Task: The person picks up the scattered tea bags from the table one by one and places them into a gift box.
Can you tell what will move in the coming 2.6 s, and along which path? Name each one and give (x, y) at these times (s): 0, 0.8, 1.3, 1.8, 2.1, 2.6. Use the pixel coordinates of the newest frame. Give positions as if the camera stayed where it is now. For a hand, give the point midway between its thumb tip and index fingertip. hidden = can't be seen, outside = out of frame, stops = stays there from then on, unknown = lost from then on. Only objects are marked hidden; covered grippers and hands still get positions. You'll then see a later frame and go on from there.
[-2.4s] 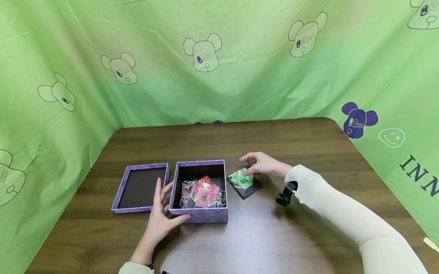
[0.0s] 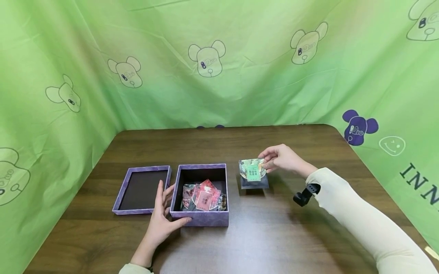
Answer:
green and black tea bag packet: (253, 174) (250, 166) (240, 165) (223, 166) (214, 171) hidden
right hand: (273, 162) (272, 156) (263, 154) (248, 157) (238, 162) unknown

